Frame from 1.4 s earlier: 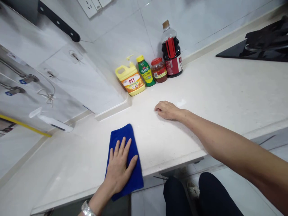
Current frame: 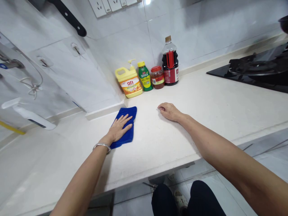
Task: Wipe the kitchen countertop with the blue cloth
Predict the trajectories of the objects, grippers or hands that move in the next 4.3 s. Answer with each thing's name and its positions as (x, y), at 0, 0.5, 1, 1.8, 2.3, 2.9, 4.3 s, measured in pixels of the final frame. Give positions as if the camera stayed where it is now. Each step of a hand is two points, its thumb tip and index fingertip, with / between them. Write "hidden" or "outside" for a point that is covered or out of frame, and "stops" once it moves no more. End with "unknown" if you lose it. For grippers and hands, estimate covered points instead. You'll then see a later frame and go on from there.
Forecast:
blue cloth: (123, 127) (79, 149) (70, 167) (122, 161) (148, 136) (142, 113) (156, 145)
left hand: (131, 125)/(131, 117) (88, 143)/(88, 135) (83, 157)/(81, 147) (135, 160)/(132, 140) (162, 133)/(155, 120) (151, 109)/(148, 104) (171, 141)/(163, 125)

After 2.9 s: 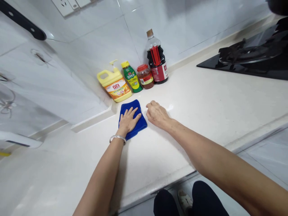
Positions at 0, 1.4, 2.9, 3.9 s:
blue cloth: (132, 119) (147, 158) (153, 129) (145, 141)
left hand: (141, 114)/(137, 109) (162, 151)/(154, 133) (124, 133)/(122, 125) (123, 134)/(121, 126)
right hand: (149, 111)/(147, 109) (150, 111)/(147, 109) (137, 132)/(138, 119) (129, 145)/(128, 129)

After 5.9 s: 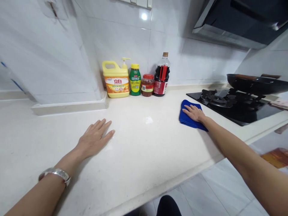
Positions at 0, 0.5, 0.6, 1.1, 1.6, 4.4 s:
blue cloth: hidden (203, 131) (203, 135) (178, 152) (129, 169) (202, 129)

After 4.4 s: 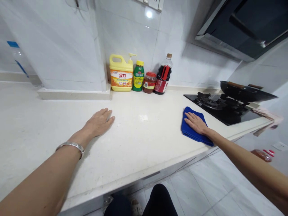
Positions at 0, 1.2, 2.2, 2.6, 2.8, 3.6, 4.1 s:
blue cloth: (195, 126) (149, 154) (160, 149) (188, 139) (198, 136) (208, 120) (202, 116)
right hand: (186, 121)/(182, 115) (132, 156)/(132, 134) (152, 159)/(142, 140) (181, 142)/(173, 129) (192, 136)/(184, 125) (199, 114)/(198, 111) (193, 109)/(194, 107)

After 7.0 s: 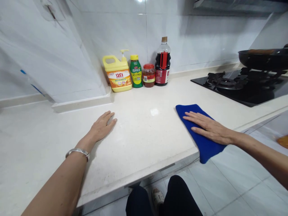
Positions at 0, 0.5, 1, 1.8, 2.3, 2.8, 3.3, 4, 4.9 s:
blue cloth: (201, 131) (211, 110) (197, 103) (143, 116) (143, 140) (166, 146) (200, 130) (147, 155) (127, 124)
right hand: (192, 130)/(183, 118) (198, 104)/(199, 98) (184, 97)/(188, 96) (129, 113)/(133, 105) (124, 140)/(125, 124) (157, 155)/(147, 135) (190, 128)/(182, 116) (129, 160)/(126, 138) (111, 123)/(114, 112)

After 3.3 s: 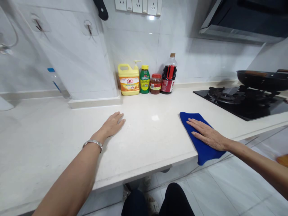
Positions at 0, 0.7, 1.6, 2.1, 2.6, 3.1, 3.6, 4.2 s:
blue cloth: (201, 136) (153, 152) (134, 125) (146, 124) (158, 138) (132, 158) (117, 139) (118, 131)
left hand: (125, 120)/(123, 115) (124, 117)/(123, 115) (123, 117)/(123, 114) (121, 117)/(122, 119) (120, 117)/(121, 120) (117, 113)/(119, 117) (117, 111)/(119, 114) (122, 116)/(121, 110)
right hand: (192, 134)/(185, 123) (137, 155)/(135, 136) (120, 122)/(123, 113) (133, 120)/(137, 112) (142, 134)/(144, 123) (113, 157)/(115, 138) (98, 138)/(97, 129) (127, 116)/(122, 115)

